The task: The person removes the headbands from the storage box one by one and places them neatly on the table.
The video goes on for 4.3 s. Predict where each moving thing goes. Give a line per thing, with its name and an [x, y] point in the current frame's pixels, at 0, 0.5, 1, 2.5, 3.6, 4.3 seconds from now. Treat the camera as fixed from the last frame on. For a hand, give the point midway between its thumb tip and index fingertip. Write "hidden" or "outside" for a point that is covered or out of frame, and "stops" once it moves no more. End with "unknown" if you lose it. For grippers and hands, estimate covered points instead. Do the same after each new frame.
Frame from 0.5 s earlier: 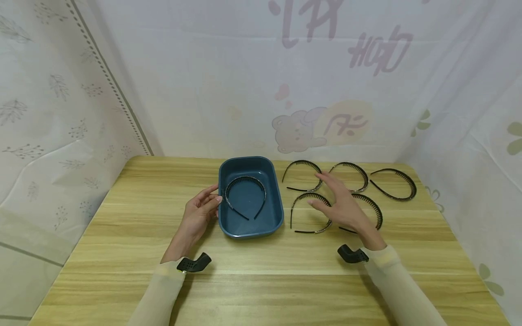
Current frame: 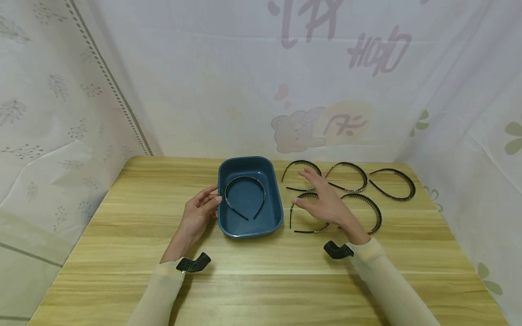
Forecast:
right hand: [290, 186] [275, 183] [263, 177] [232, 173] [233, 177] [237, 178]

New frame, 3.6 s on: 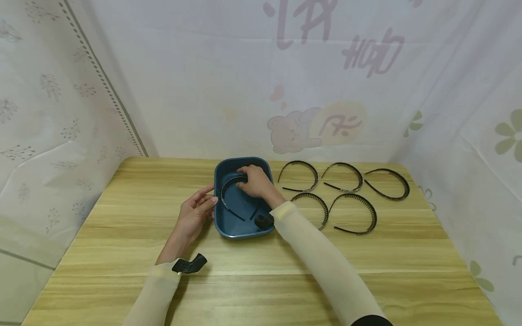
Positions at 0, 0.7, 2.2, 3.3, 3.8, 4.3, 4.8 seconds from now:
black toothed headband: [241, 197] [241, 198] [242, 189] [259, 182] [279, 178] [311, 179] [340, 183]
right hand: [230, 177] [234, 179] [242, 168] [268, 166] [291, 165] [324, 170] [356, 176]

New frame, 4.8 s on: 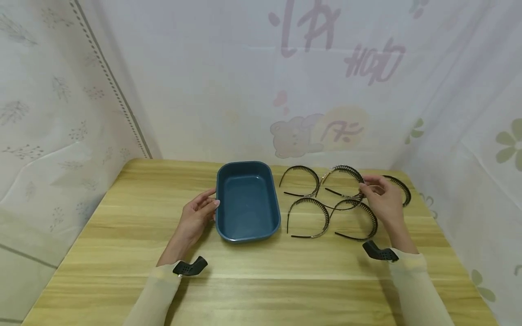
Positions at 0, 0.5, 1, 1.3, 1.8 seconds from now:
black toothed headband: [341, 187] [372, 197] [395, 212] [404, 223] [406, 231]
right hand: [356, 181] [389, 196] [412, 214] [420, 226] [427, 233]

